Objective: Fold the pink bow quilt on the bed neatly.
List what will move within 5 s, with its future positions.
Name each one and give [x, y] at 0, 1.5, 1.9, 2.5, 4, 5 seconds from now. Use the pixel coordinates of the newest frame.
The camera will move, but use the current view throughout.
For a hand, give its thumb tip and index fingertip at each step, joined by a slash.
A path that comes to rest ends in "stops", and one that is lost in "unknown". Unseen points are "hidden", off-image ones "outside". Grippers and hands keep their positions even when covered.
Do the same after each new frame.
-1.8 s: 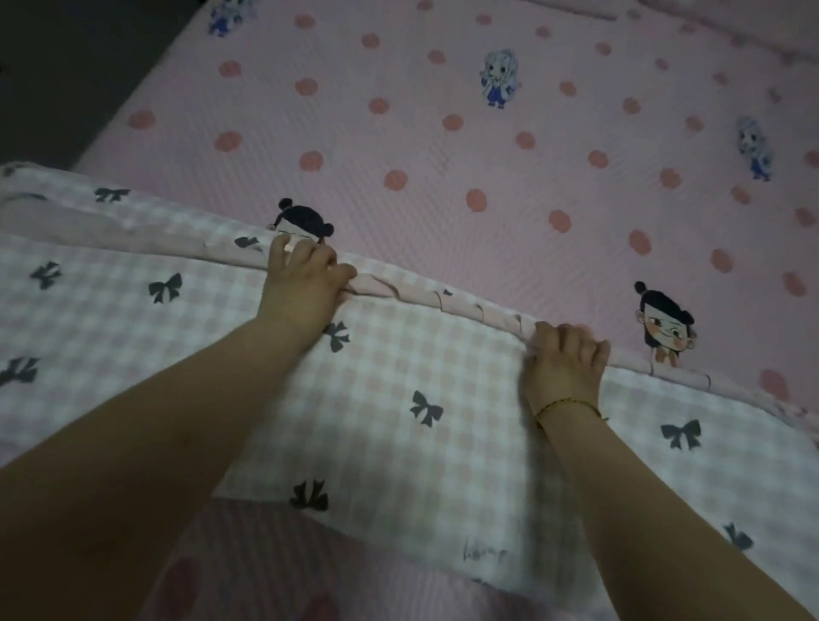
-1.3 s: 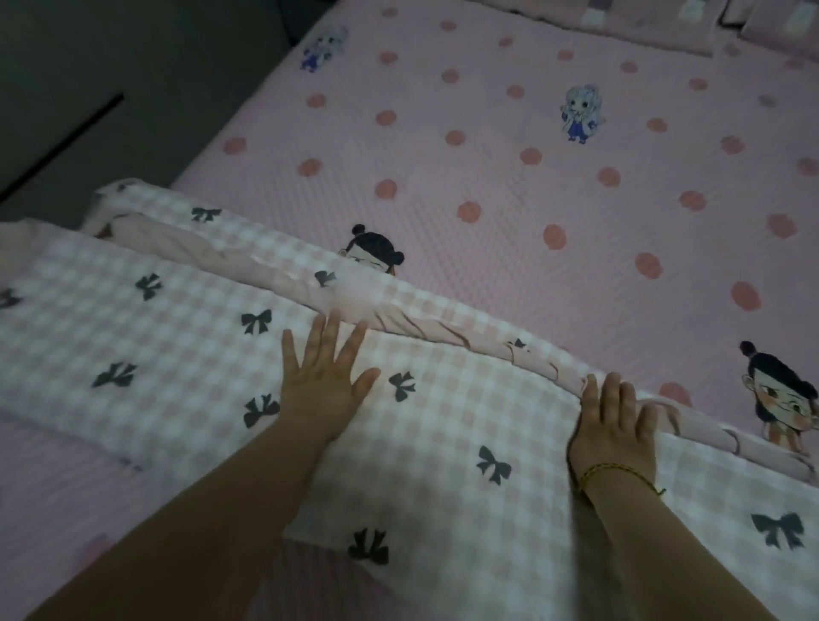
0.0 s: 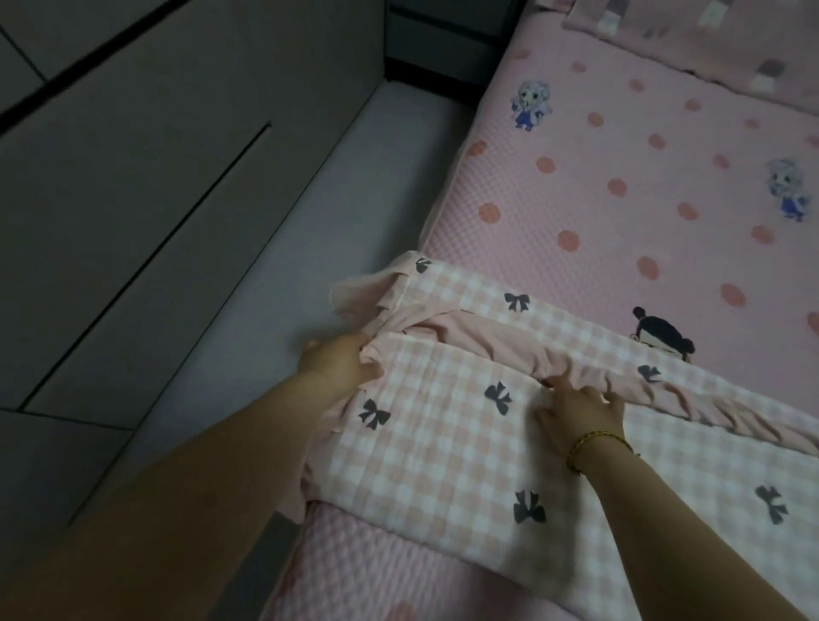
pink checkered bow quilt: [589, 455] [562, 438] [661, 485] outside outside outside
left hand: [384, 362]/[374, 340] [338, 392]/[358, 386] [370, 356]/[362, 335] outside outside outside
right hand: [542, 400]/[543, 381] [441, 424]/[465, 378] [413, 501]/[450, 406] outside outside unknown

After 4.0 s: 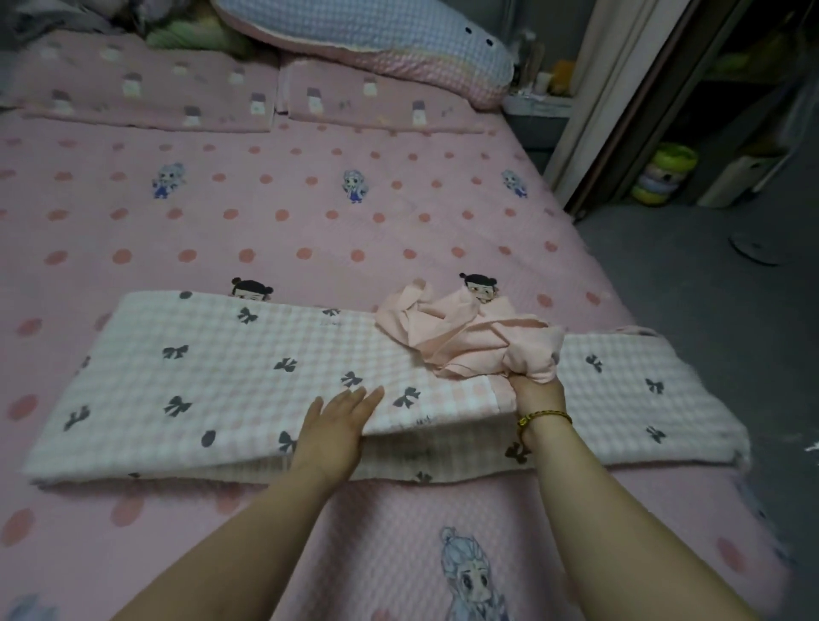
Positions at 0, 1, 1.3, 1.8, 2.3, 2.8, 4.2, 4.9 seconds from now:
pink checkered bow quilt: [371, 391] [592, 377] [616, 368] [665, 380] [681, 367] [625, 384] [555, 373] [477, 375]
left hand: [352, 419]/[377, 366] [660, 396]/[672, 360] [674, 405]/[687, 383] [723, 431]/[721, 414] [761, 412]/[705, 379] [731, 410]/[685, 380] [567, 475]/[516, 439] [334, 430]/[296, 397]
right hand: [513, 371]/[516, 369] [775, 362]/[767, 352] [792, 355]/[785, 350] [805, 379]/[795, 373] [743, 478]/[735, 490] [734, 487]/[727, 488] [610, 458]/[587, 405] [477, 468]/[472, 405]

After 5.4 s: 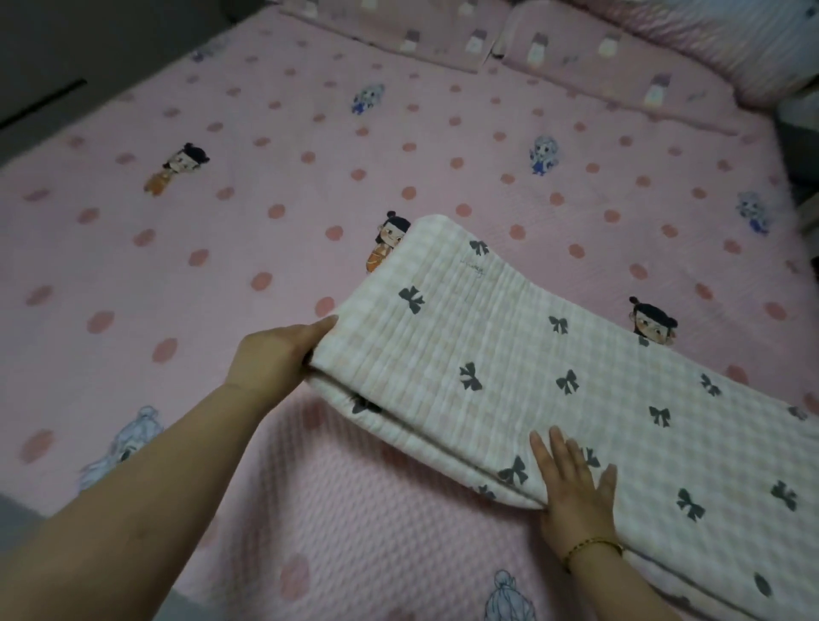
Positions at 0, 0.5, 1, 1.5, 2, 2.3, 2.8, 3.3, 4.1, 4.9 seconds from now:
pink checkered bow quilt: [563, 403] [447, 398] [457, 426] [457, 426] [485, 434] [486, 438] [455, 442] stops
left hand: [305, 374]/[341, 320] [121, 356]/[130, 323] [245, 349]/[216, 310] [508, 500]/[471, 443] outside/[639, 529] [647, 596]/[694, 559] [667, 562]/[622, 543] [311, 370]/[284, 335] [251, 321]/[234, 288] outside/[663, 529]
right hand: [561, 502]/[538, 419] [280, 425]/[300, 432] [306, 392]/[346, 376] [589, 499]/[625, 477] [793, 536]/outside outside outside [590, 448]/[618, 412] [285, 348]/[323, 327] outside

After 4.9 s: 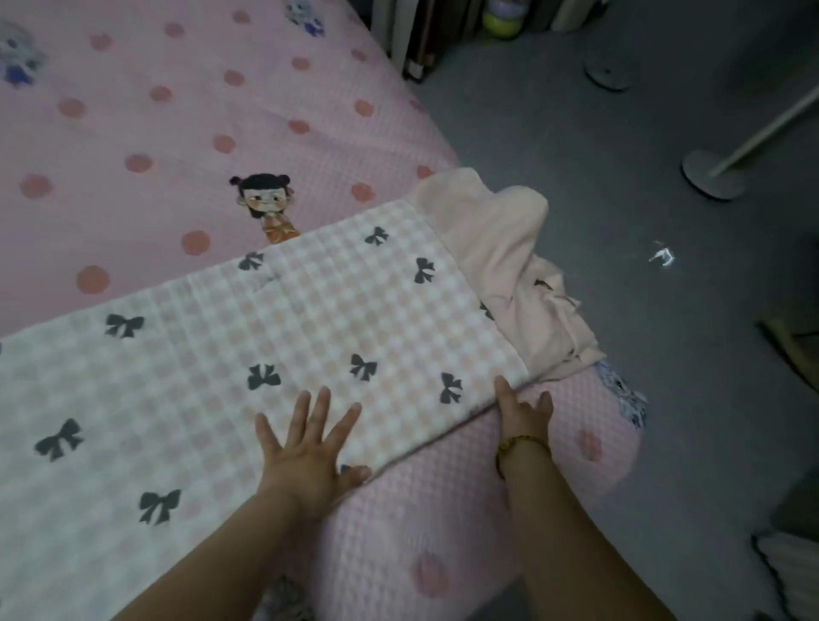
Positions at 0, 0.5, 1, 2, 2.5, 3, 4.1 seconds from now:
pink checkered bow quilt: [256, 378] [228, 397] outside outside [112, 492] outside [79, 467]
left hand: [381, 475]/[349, 392] [392, 455]/[352, 394] outside outside outside unknown
right hand: [493, 378]/[535, 387] [487, 320]/[499, 312] outside/[61, 582] outside [56, 522]/[20, 457] outside [187, 390]/[279, 309]

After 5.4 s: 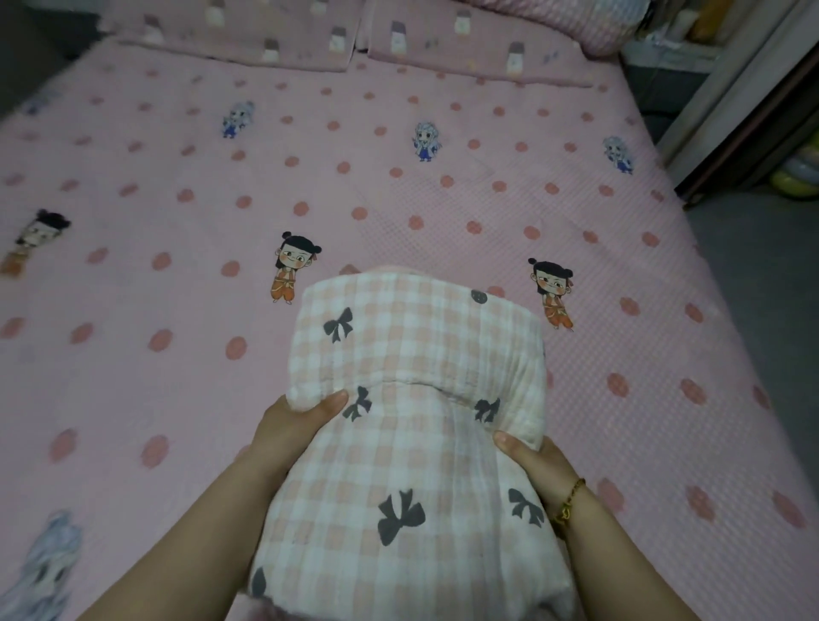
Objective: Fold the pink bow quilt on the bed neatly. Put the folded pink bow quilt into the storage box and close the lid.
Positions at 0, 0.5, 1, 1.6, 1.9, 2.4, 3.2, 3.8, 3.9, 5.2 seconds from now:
pink checkered bow quilt: [412, 442] [397, 455] [343, 397] outside outside outside outside outside outside outside
left hand: [350, 387]/[339, 390] [290, 421]/[292, 415] [150, 423]/[153, 414] unknown
right hand: [478, 435]/[485, 428] [436, 468]/[449, 441] [376, 387]/[410, 359] outside unknown

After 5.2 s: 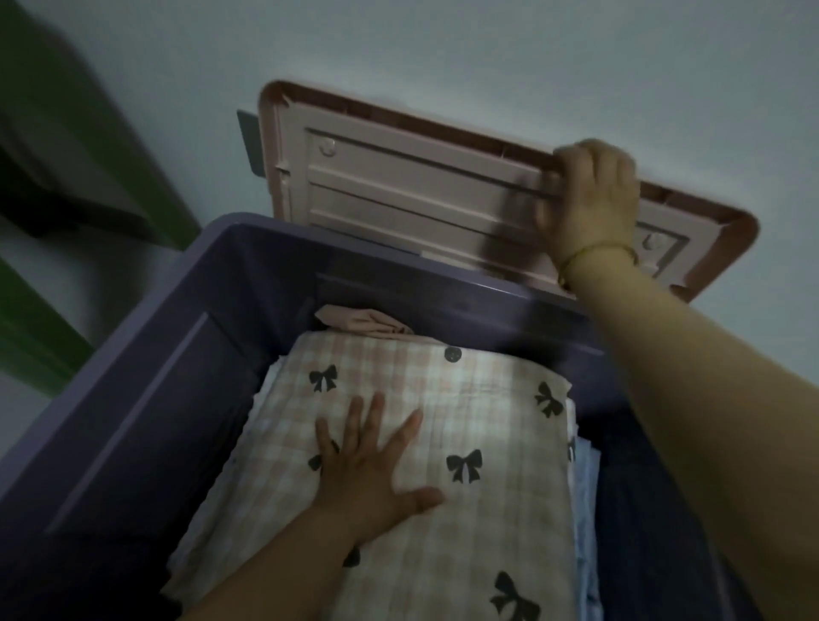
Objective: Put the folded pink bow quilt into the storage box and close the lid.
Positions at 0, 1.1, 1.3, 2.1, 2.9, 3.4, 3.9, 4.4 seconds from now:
pink storage box lid with purple handle: [480, 205] [483, 198] [499, 145] [497, 422] [447, 464] [452, 426] [427, 416] [427, 416]
left hand: [443, 508]/[418, 406] [450, 506]/[416, 395] [437, 483]/[414, 402] outside/[313, 569] outside outside outside/[665, 553] outside/[671, 572]
right hand: [546, 193]/[560, 149] [596, 114]/[623, 41] [688, 41]/outside outside outside outside [759, 595]/[793, 518] [764, 538]/[800, 526]

